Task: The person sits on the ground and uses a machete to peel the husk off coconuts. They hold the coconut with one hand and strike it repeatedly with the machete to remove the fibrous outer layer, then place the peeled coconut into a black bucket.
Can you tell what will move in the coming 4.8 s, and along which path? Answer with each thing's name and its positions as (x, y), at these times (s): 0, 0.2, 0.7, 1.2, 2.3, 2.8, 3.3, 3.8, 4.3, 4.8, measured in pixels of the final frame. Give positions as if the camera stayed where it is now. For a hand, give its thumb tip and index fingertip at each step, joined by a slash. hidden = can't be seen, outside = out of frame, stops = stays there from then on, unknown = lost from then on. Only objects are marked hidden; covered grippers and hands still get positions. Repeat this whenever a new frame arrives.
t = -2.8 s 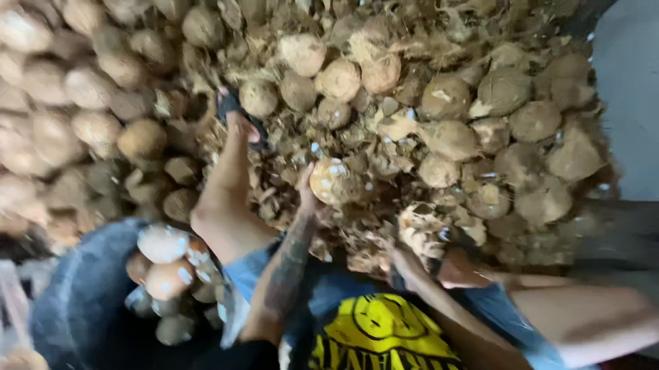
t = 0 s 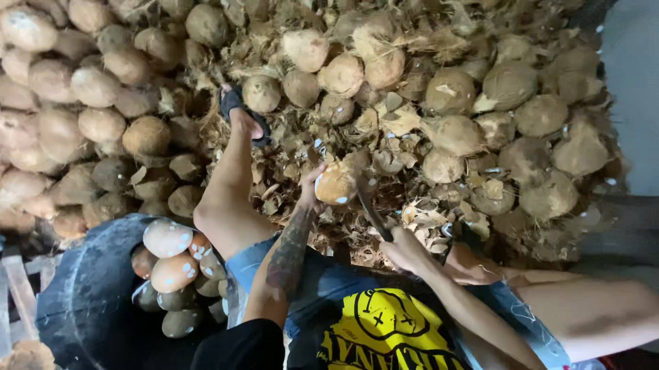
peeled orange-brown coconut: (337, 184) (332, 181) (332, 178) (339, 187) (336, 183) (342, 188) (342, 195) (339, 190) (333, 185) (309, 174)
curved machete: (371, 211) (385, 201) (385, 202) (383, 210) (395, 193) (376, 210) (358, 234) (348, 233) (392, 176) hidden
left hand: (327, 167)/(341, 170) (324, 168)/(340, 167) (310, 163)/(334, 157) (326, 169)/(342, 173) (316, 163)/(343, 159) (336, 175)/(348, 178) (337, 176)/(342, 184) (332, 174)/(337, 187) (319, 164)/(339, 170) (277, 156)/(302, 153)
right hand: (381, 258)/(385, 247) (383, 253)/(395, 271) (381, 252)/(389, 254) (379, 245)/(387, 254) (392, 246)/(399, 249) (392, 260)/(399, 258) (390, 268)/(388, 250) (385, 263)/(386, 246) (385, 209)/(398, 205) (336, 171)/(336, 159)

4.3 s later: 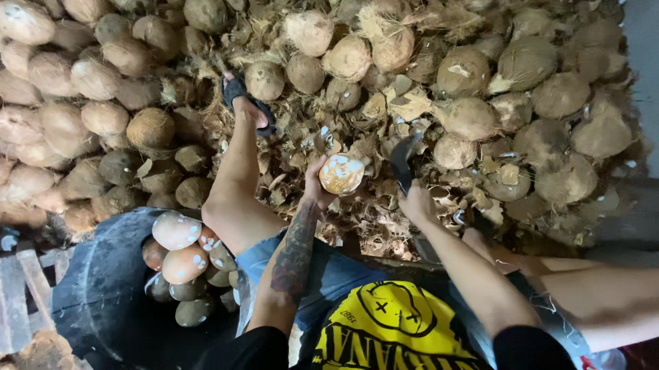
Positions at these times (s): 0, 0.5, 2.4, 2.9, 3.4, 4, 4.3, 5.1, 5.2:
peeled orange-brown coconut: (342, 175) (321, 161) (138, 247) stops
curved machete: (402, 164) hidden (411, 177) stops
tan fibrous coconut: (470, 118) (470, 118) (470, 118) (465, 116) (407, 125) (384, 188) (374, 190) (389, 163) (372, 158)
tuft of husk fibre: hidden hidden hidden hidden (389, 102) (403, 151) (408, 163) (423, 122) (437, 106)
left hand: (327, 153)/(347, 159) (283, 145)/(309, 142) (273, 105)/(275, 75) (384, 101)/(390, 91) (412, 128)/(405, 120) (387, 162)/(413, 152) (384, 159)/(423, 152) (373, 152)/(389, 151) (357, 147)/(372, 147)
right hand: (395, 198)/(408, 194) (345, 160)/(344, 148) (467, 78)/(470, 66) (449, 144)/(475, 101) (399, 143)/(426, 125) (427, 115)/(417, 160) (452, 108)/(419, 147) (486, 49)/(454, 95) (506, 29)/(469, 69)

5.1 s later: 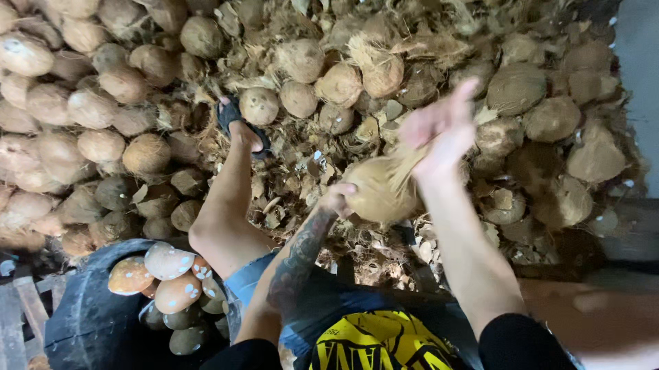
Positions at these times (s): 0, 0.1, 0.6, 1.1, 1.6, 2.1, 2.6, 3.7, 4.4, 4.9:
curved machete: (402, 204) (402, 204) (402, 204) (402, 204) (400, 214) (419, 234) (389, 246) (391, 234) (398, 254) (386, 241)
tan fibrous coconut: (379, 191) (362, 185) (337, 175) (344, 168) (331, 177) (341, 194) (343, 197) (353, 192) (339, 195) (346, 202)
tuft of husk fibre: (408, 160) (422, 142) (486, 11) hidden hidden hidden hidden hidden hidden hidden
left hand: (362, 182)/(379, 178) (347, 176)/(363, 173) (310, 177)/(328, 162) (315, 166)/(335, 156) (294, 166)/(320, 158) (319, 181)/(333, 177) (326, 181)/(339, 178) (333, 183)/(347, 181) (317, 181)/(340, 182) (328, 184)/(348, 185)
right hand: (468, 92)/(438, 135) (487, 71)/(453, 108) outside/(518, 11) (427, 170)/(424, 167) (393, 227)/(401, 225) (401, 271)/(405, 270) (380, 282)/(389, 300) (388, 275)/(390, 275) (397, 274)/(404, 282) (385, 272)/(392, 285)

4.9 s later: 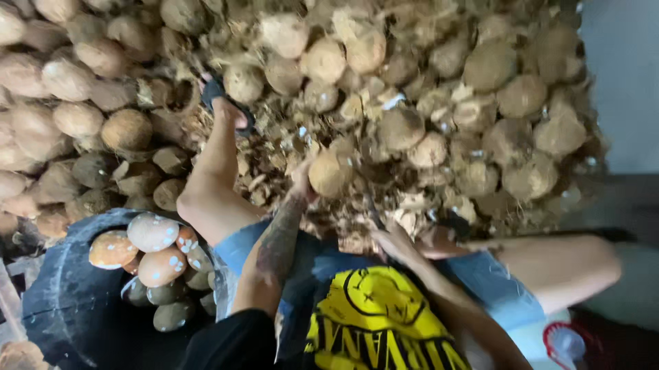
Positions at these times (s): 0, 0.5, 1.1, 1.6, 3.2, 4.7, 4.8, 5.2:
curved machete: (370, 202) (372, 206) (377, 216) (383, 218) (371, 208) (378, 184) (368, 205) (421, 264)
left hand: (313, 154)/(333, 156) (309, 151)/(328, 150) (316, 151)/(334, 152) (307, 146)/(327, 152) (304, 150)/(322, 145) (314, 156)/(324, 152) (310, 158)/(321, 149) (317, 153)/(327, 153)
right hand: (370, 237)/(377, 248) (371, 243)/(379, 255) (368, 243)/(377, 258) (381, 237)/(383, 242) (364, 240)/(371, 247) (389, 262)/(400, 256) (366, 237)/(377, 243) (368, 230)/(375, 236)

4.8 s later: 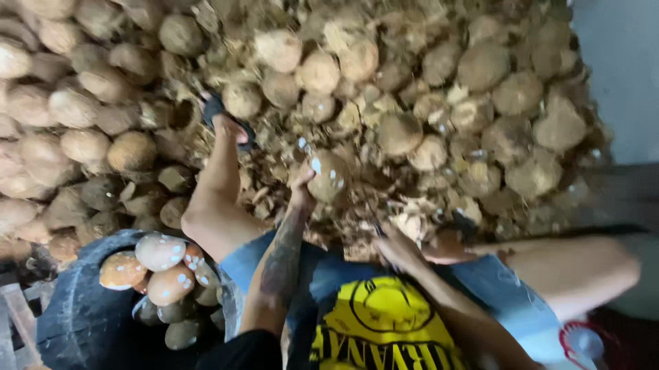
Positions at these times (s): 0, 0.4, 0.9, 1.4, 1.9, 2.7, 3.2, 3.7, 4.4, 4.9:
curved machete: (371, 211) (427, 266) (472, 277) (470, 242) (449, 192) (381, 219) (361, 206) (353, 193) (379, 205) (380, 210)
left hand: (311, 167)/(321, 158) (317, 162)/(327, 162) (313, 158)/(324, 158) (316, 162)/(329, 165) (322, 165)/(328, 160) (311, 163)/(325, 164) (315, 171)/(315, 152) (313, 164)/(325, 163) (313, 164)/(324, 163) (299, 160)/(309, 155)
right hand: (371, 242)/(383, 248) (372, 235)/(380, 241) (377, 242)/(384, 231) (383, 230)/(387, 236) (387, 233)/(390, 245) (375, 244)/(382, 251) (371, 242)/(375, 247) (376, 240)/(375, 244) (374, 241)/(382, 251) (370, 235)/(372, 252)

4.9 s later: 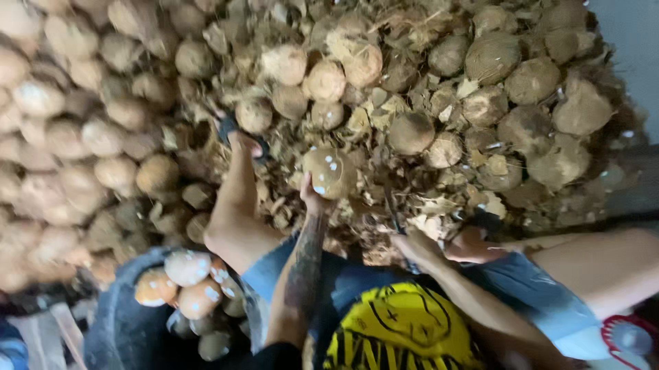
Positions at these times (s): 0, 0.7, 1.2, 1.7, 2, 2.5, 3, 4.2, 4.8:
curved machete: (393, 211) (395, 189) (395, 185) (406, 189) (365, 205) (369, 199) (482, 279) (389, 219) (403, 217)
tan fibrous coconut: (329, 173) (345, 178) (337, 175) (329, 168) (336, 180) (342, 180) (341, 179) (333, 178) (337, 184)
left hand: (309, 165)/(319, 159) (327, 168)/(336, 163) (313, 164)/(332, 160) (304, 161)/(330, 158) (318, 165)/(332, 162) (327, 162)/(339, 165) (329, 161)/(336, 162) (313, 166)/(329, 167) (316, 165)/(332, 163)
right hand: (384, 236)/(388, 254) (387, 240)/(397, 248) (391, 237)/(402, 248) (406, 229)/(401, 223) (374, 241)/(385, 245) (387, 231)/(390, 228) (378, 230)/(391, 231) (390, 248)/(396, 252) (397, 240)/(399, 250)

